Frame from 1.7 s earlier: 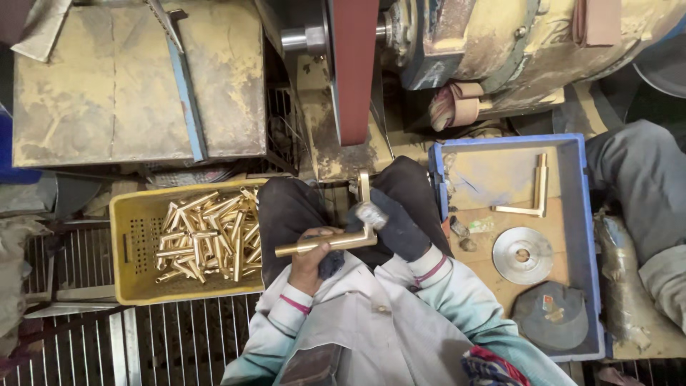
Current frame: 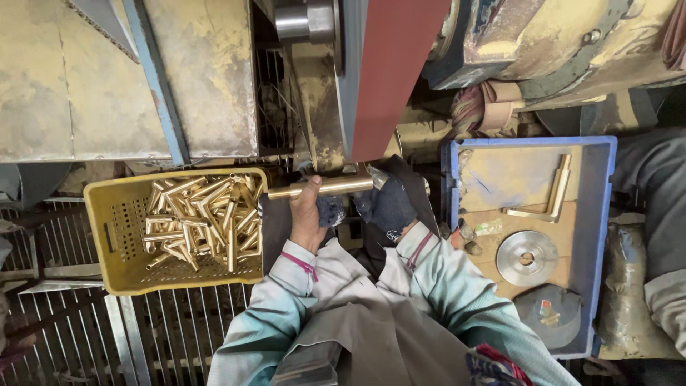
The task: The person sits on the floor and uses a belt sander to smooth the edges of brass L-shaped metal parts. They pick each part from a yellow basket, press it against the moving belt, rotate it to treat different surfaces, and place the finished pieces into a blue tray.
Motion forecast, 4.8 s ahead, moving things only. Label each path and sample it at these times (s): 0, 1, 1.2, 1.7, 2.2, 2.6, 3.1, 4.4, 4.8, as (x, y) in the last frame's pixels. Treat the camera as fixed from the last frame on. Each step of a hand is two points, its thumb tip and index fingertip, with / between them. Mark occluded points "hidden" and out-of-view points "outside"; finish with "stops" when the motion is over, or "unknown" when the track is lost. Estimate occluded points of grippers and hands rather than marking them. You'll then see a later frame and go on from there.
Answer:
brass L-shaped handle: (338, 187) (338, 175) (336, 163) (344, 238) (345, 267) (342, 280) (344, 278) (343, 195) (340, 191)
dark blue rag: (330, 210) (334, 193) (332, 195) (340, 294) (337, 354) (329, 375) (326, 373) (339, 226) (338, 215)
left hand: (318, 176)/(321, 176) (322, 154)/(326, 153) (320, 152)/(324, 150) (334, 270)/(334, 260) (338, 354)/(333, 315) (326, 372)/(327, 333) (324, 366)/(328, 332) (328, 194)/(328, 193) (325, 182)/(325, 181)
right hand: (373, 167)/(350, 172) (366, 154)/(359, 169) (364, 165)/(356, 171) (368, 256)/(361, 236) (379, 302)/(372, 273) (385, 329)/(362, 292) (372, 329)/(358, 288) (369, 186)/(355, 191) (382, 166)/(367, 171)

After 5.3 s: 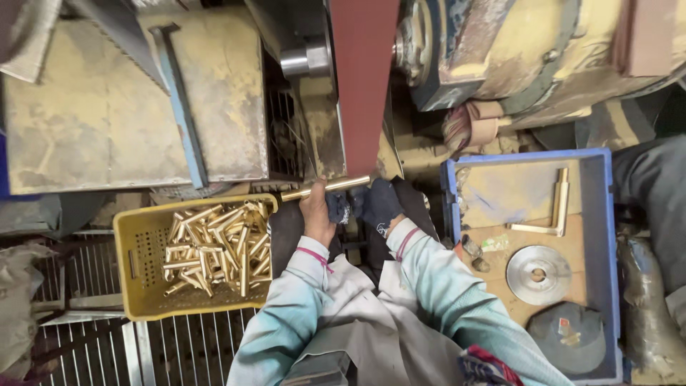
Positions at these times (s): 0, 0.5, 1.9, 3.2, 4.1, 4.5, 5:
brass L-shaped handle: (338, 186) (356, 237) (520, 211) stops
brass L-shaped handle: hidden hidden (377, 251) (358, 196) (360, 184) (358, 183) (367, 183)
dark blue rag: (336, 207) hidden (299, 277) (333, 230) (324, 208) (324, 202) (337, 190)
left hand: (322, 170)/(329, 171) (361, 281)/(349, 271) (294, 275)/(300, 246) (345, 224)/(330, 207) (314, 192)/(317, 189) (302, 172)/(315, 170) (320, 150)/(338, 158)
right hand: (365, 180)/(353, 183) (373, 266)/(358, 270) (395, 264)/(375, 255) (354, 211)/(350, 189) (356, 204)/(356, 186) (354, 201)/(363, 187) (355, 206)/(380, 194)

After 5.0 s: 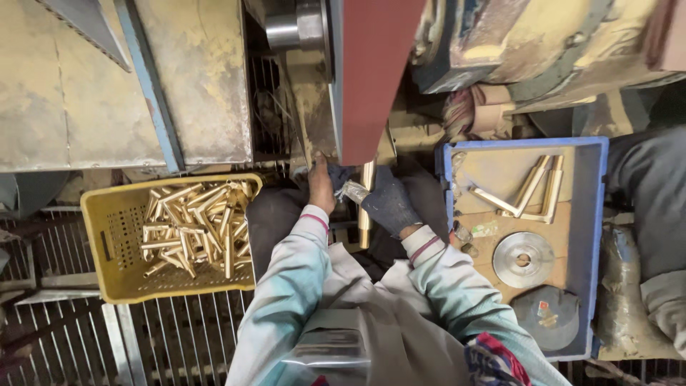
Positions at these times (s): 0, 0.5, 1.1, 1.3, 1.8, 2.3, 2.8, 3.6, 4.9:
brass L-shaped handle: (367, 172) (377, 245) (377, 271) (371, 264) (371, 207) (365, 173) (369, 168) (386, 256) (392, 289)
dark blue rag: (334, 178) (325, 271) (273, 245) (280, 257) (315, 226) (316, 193) (317, 182) (316, 274) (318, 319)
left hand: (317, 135)/(336, 143) (301, 263)/(321, 225) (286, 244)/(264, 225) (301, 266)/(282, 234) (324, 221)/(317, 201) (321, 173)/(319, 163) (318, 157)/(322, 162) (326, 293)/(316, 232) (335, 329)/(327, 280)
right hand: (354, 197)/(380, 184) (377, 246)/(382, 212) (383, 274)/(390, 239) (381, 271)/(384, 238) (373, 225)/(374, 201) (365, 190)/(366, 168) (360, 184)/(358, 180) (386, 246)/(400, 215) (392, 272)/(403, 241)

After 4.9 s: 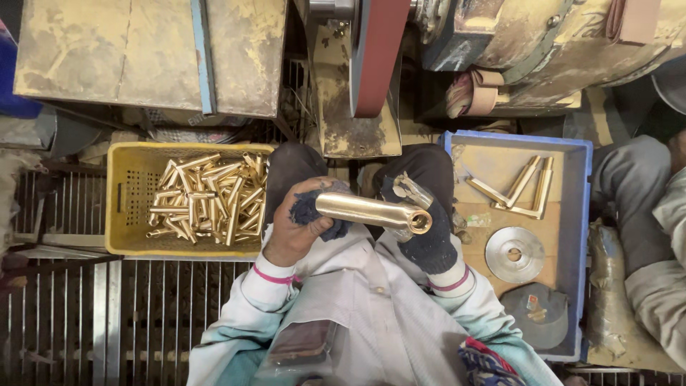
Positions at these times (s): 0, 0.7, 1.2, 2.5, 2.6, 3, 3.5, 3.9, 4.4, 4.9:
brass L-shaped handle: (384, 213) (380, 149) (372, 130) (380, 135) (383, 148) (401, 160) (394, 134) (385, 134) (390, 137) (379, 134)
dark blue rag: (316, 214) (332, 168) (329, 145) (336, 145) (338, 155) (363, 156) (360, 140) (352, 143) (354, 142) (340, 142)
left hand: (330, 221)/(328, 184) (337, 156)/(337, 146) (333, 126)/(333, 123) (346, 133)/(340, 122) (345, 147)/(336, 126) (369, 144)/(374, 137) (367, 119)/(372, 115) (354, 121)/(358, 124) (359, 119)/(363, 124) (342, 120)/(345, 124)
right hand: (385, 214)/(398, 184) (380, 165)/(384, 144) (369, 142)/(372, 132) (378, 153)/(387, 132) (384, 164)/(393, 136) (397, 178)/(419, 147) (388, 154)/(407, 136) (378, 148)/(393, 130) (377, 144)/(393, 132) (373, 148)/(382, 140)

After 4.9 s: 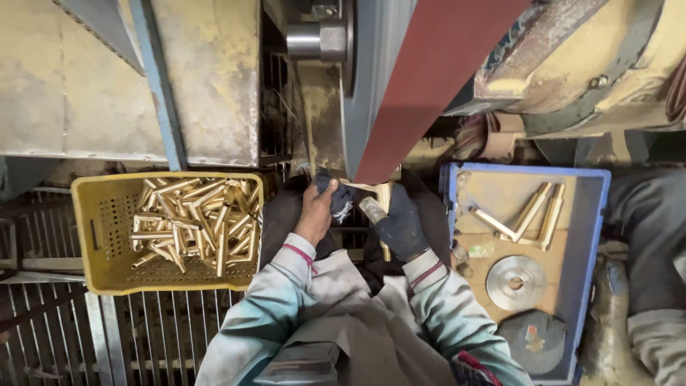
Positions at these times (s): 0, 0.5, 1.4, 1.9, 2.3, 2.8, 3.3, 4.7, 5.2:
brass L-shaped handle: (381, 190) (395, 195) (381, 190) (398, 194) (377, 190) (407, 201) (420, 276) (401, 195) (388, 194)
dark blue rag: (337, 197) (354, 199) (336, 192) (359, 199) (334, 189) (367, 204) (347, 288) (358, 201) (342, 197)
left hand: (338, 172)/(341, 174) (359, 174)/(364, 177) (340, 168)/(342, 171) (364, 173)/(367, 176) (337, 166)/(340, 168) (372, 182)/(374, 178) (359, 294)/(353, 252) (362, 180)/(366, 176) (346, 175)/(348, 176)
right hand: (375, 211)/(385, 198) (379, 205)/(393, 192) (370, 206)/(381, 200) (376, 200)/(385, 193) (364, 198)/(373, 193) (397, 223)/(406, 202) (423, 280)/(434, 241) (391, 213)/(401, 198) (371, 200)/(378, 191)

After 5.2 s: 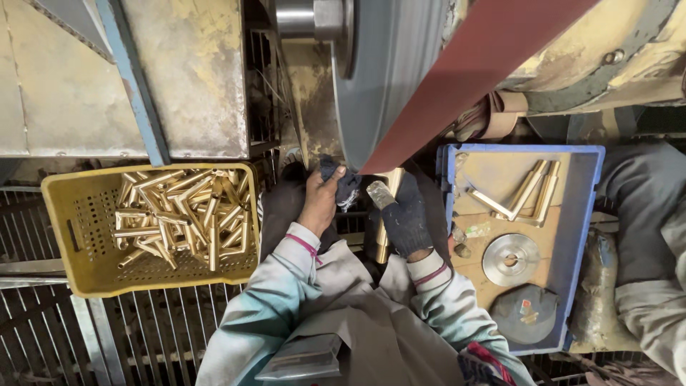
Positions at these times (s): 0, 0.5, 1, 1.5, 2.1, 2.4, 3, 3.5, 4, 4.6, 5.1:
brass L-shaped handle: (390, 179) (368, 157) (391, 216) (401, 245) (413, 231) (400, 210) (270, 171) (188, 233) (153, 218) stops
dark blue rag: (342, 183) (332, 178) (343, 278) (355, 355) (334, 286) (329, 272) (234, 273) (181, 288) (167, 264) (209, 246) (274, 212)
left hand: (345, 161)/(346, 161) (333, 150)/(335, 152) (354, 286)/(343, 249) (369, 356)/(366, 333) (348, 297)/(338, 264) (349, 287)/(334, 249) (212, 257)/(217, 248) (138, 286)/(140, 280) (121, 247)/(126, 246) (189, 230)/(195, 218) (288, 217)/(265, 193)
right hand: (373, 186)/(380, 176) (370, 192)/(380, 182) (409, 252)/(424, 219) (429, 269)/(431, 228) (437, 252)/(417, 247) (396, 263)/(390, 230) (325, 252)/(310, 234) (314, 239)/(302, 227) (304, 236)/(292, 229) (303, 238)/(289, 231) (348, 228)/(336, 214)

